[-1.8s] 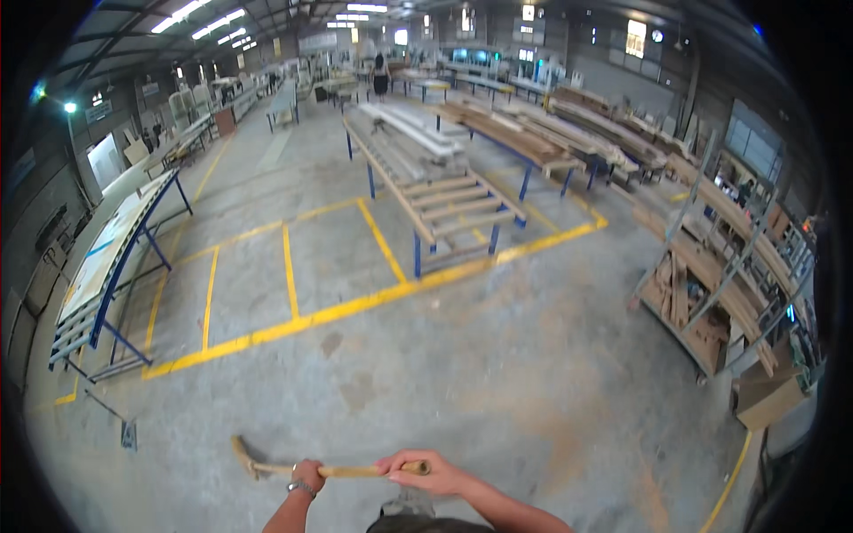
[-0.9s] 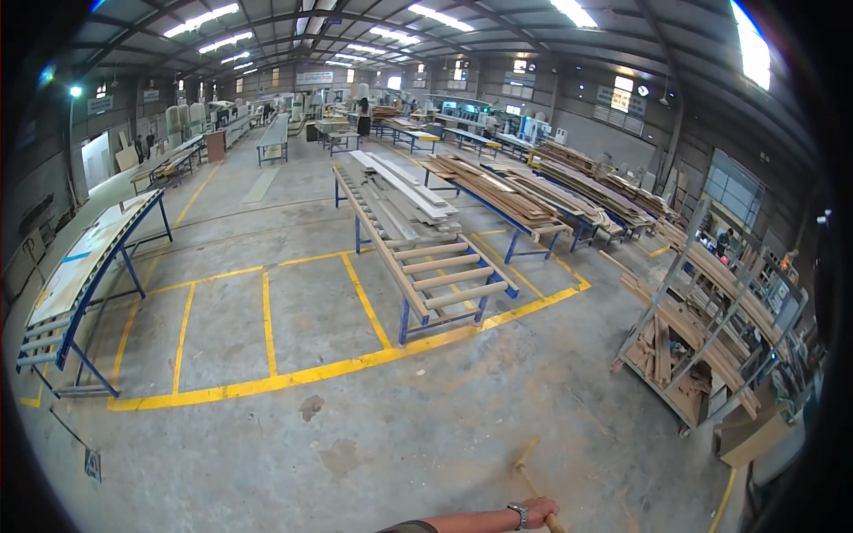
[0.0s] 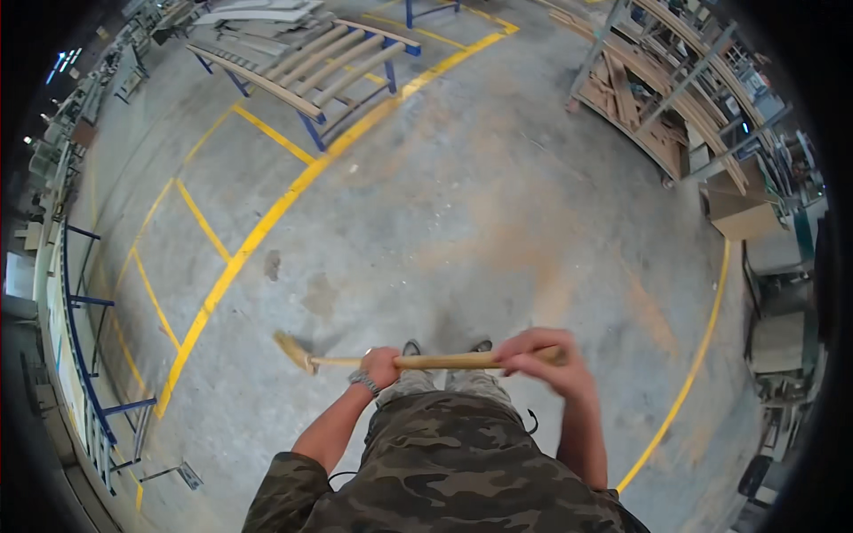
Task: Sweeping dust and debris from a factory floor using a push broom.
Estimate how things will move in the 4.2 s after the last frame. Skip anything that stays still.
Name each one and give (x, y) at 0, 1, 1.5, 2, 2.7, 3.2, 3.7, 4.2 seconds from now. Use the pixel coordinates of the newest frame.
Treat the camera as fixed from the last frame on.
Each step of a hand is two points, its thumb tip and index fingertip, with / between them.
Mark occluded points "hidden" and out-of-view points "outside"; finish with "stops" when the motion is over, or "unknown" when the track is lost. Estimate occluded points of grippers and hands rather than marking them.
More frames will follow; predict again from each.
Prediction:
long wooden-handled broom: (413, 361) (570, 315) (356, 235) (506, 170) (500, 175) (580, 215) (582, 173) (425, 111)
left hand: (401, 366)/(399, 365) (542, 324)/(539, 320) (341, 265)/(341, 262) (507, 198)/(508, 199) (483, 207)/(475, 206) (564, 248)/(565, 247) (599, 239)/(600, 236) (407, 151)/(408, 150)
right hand: (521, 366)/(518, 366) (723, 387)/(718, 387) (424, 194)/(419, 193) (611, 173)/(614, 182) (635, 196)/(636, 206) (711, 234)/(708, 245) (756, 259)/(747, 259) (510, 72)/(510, 74)

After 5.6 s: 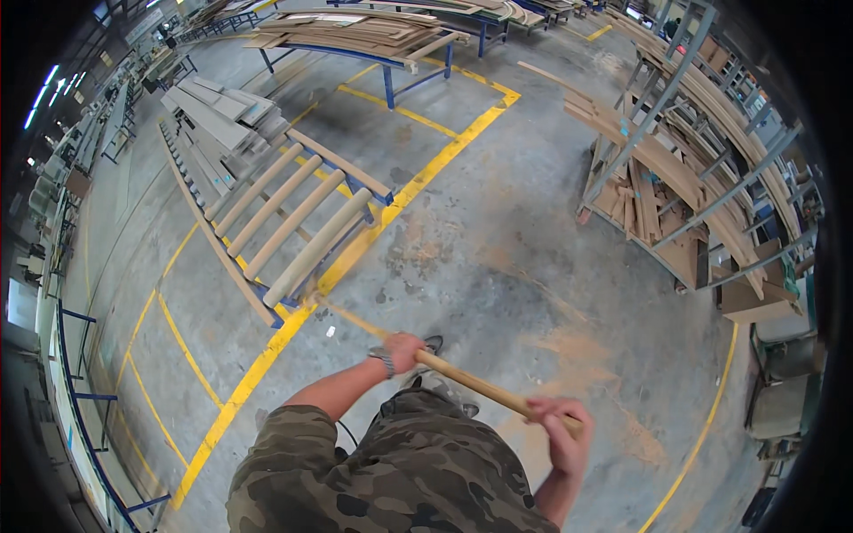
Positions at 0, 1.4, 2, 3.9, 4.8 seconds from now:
long wooden-handled broom: (429, 360) (464, 257) (586, 357) (594, 326) (638, 387)
left hand: (418, 359)/(422, 356) (455, 265)/(457, 264) (571, 365)/(570, 368) (551, 328)/(551, 329) (587, 401)/(589, 399)
right hand: (551, 420)/(552, 417) (532, 316)/(532, 318) (617, 445)/(613, 454) (672, 405)/(662, 412) (726, 501)/(697, 519)

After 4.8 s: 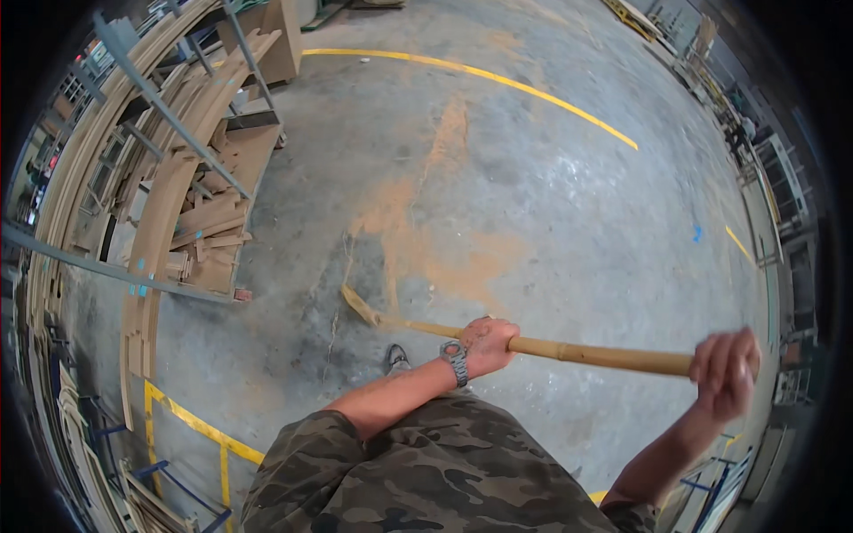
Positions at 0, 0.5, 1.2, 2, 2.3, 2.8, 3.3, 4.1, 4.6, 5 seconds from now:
long wooden-handled broom: (526, 345) (495, 293) (616, 458) (525, 375) (591, 442) (541, 338) (545, 336) (575, 268) (672, 296) (656, 249)
left hand: (513, 342)/(512, 342) (486, 275)/(480, 278) (579, 462)/(584, 462) (483, 364)/(487, 365) (544, 430)/(549, 435) (508, 337)/(509, 333) (516, 334)/(522, 336) (530, 277)/(535, 278) (617, 316)/(626, 317) (604, 279)/(607, 279)
right hand: (744, 366)/(732, 373) (592, 419)/(601, 422) outside (619, 507)/(621, 500) unknown

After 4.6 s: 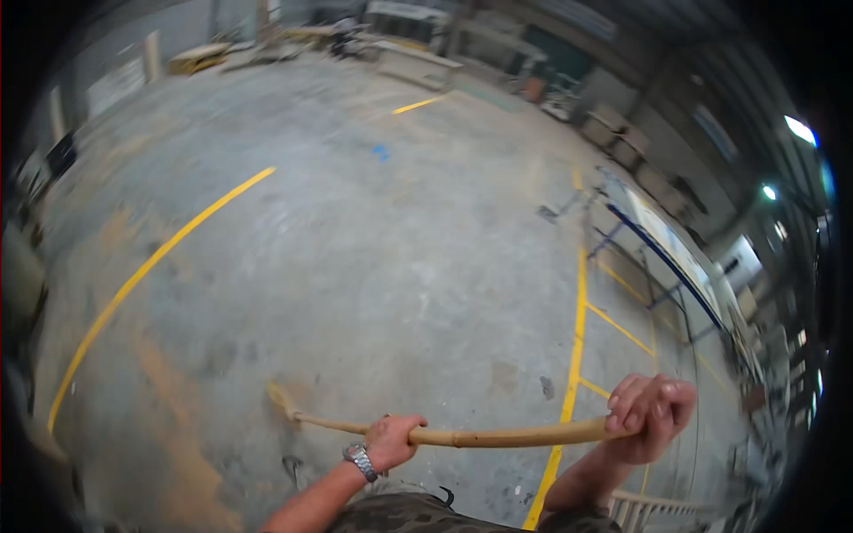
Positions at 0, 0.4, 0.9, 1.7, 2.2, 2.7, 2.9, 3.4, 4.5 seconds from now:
long wooden-handled broom: (433, 437) (364, 423) (228, 422) (184, 364) (154, 375) (105, 341) (74, 346) (77, 354) (60, 318)
left hand: (416, 440)/(424, 428) (370, 423)/(371, 417) (244, 432)/(248, 426) (216, 375)/(216, 369) (193, 395)/(191, 395) (134, 345)/(130, 337) (102, 346)/(99, 341) (110, 359)/(107, 357) (86, 327)/(82, 325)
right hand: (656, 401)/(662, 385) (418, 486)/(402, 482) (325, 383)/(317, 376) (224, 277)/(215, 270) (129, 221)/(122, 222) (51, 202)/(45, 210) (34, 243)/(28, 252) (45, 203)/(41, 208) (44, 192)/(38, 197)

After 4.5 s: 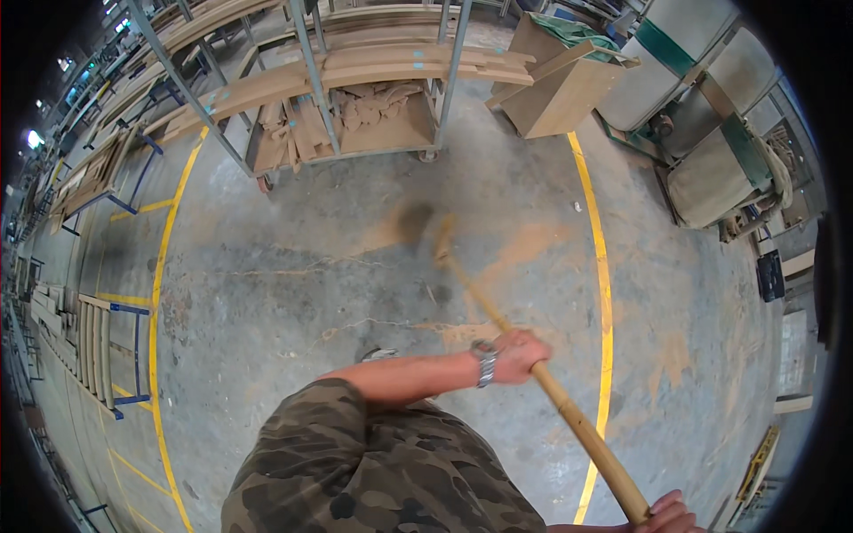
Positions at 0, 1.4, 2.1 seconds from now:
long wooden-handled broom: (538, 369) (449, 225) (517, 217)
left hand: (532, 364)/(540, 359) (449, 254)/(453, 248) (516, 241)/(518, 242)
right hand: outside/(686, 528) (665, 242)/(656, 245) (623, 257)/(621, 254)

